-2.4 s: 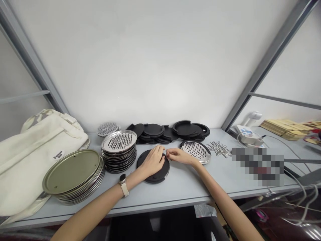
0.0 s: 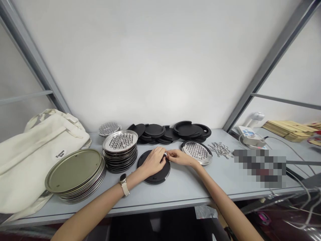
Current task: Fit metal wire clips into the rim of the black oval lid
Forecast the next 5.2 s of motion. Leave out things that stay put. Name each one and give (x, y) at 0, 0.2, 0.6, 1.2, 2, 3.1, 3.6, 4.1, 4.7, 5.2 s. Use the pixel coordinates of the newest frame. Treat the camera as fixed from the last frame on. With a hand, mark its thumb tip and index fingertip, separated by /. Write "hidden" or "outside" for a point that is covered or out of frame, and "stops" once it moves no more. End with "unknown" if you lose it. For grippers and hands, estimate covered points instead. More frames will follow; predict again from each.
right hand: (167, 157)/(172, 159) (167, 157)/(172, 160) (167, 156)/(171, 160) (166, 155)/(171, 160) (167, 154)/(171, 160) (166, 154)/(170, 160) stops

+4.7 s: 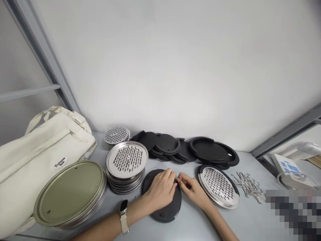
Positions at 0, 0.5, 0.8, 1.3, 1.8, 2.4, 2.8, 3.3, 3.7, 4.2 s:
left hand: (175, 183)/(175, 183) (174, 182)/(177, 180) (175, 181)/(177, 180) (175, 182)/(178, 180) (175, 182)/(178, 180) (175, 181)/(179, 174) stops

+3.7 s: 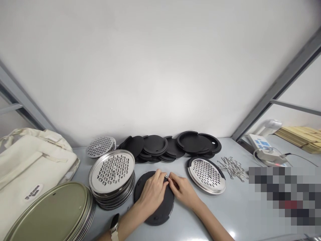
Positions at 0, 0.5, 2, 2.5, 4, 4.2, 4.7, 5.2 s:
left hand: (165, 181)/(168, 177) (166, 182)/(169, 175) (165, 184)/(169, 176) (165, 183)/(169, 179) (165, 184)/(168, 178) (165, 184)/(167, 180) (165, 184)/(167, 180) (165, 184)/(166, 183)

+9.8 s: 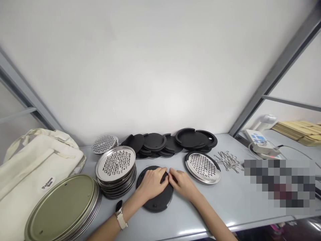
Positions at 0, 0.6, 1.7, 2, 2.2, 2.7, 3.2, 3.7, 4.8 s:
left hand: (166, 176)/(168, 173) (167, 176)/(168, 173) (163, 173)/(165, 168) (163, 173)/(161, 172) (162, 173)/(160, 172) (164, 177)/(163, 176) (165, 177)/(164, 175) (165, 176)/(164, 176) (164, 176)/(161, 175)

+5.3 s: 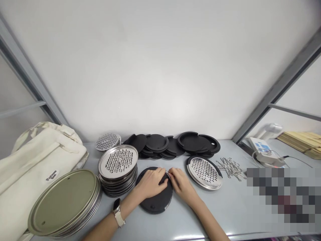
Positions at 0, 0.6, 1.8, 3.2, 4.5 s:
left hand: (166, 179)/(164, 178) (166, 179)/(164, 176) (166, 179)/(166, 172) (166, 179)/(167, 174) (169, 180)/(169, 178)
right hand: (171, 175)/(170, 178) (170, 176)/(170, 181) (169, 175)/(173, 181) (171, 178)/(171, 183) (173, 179)/(176, 185)

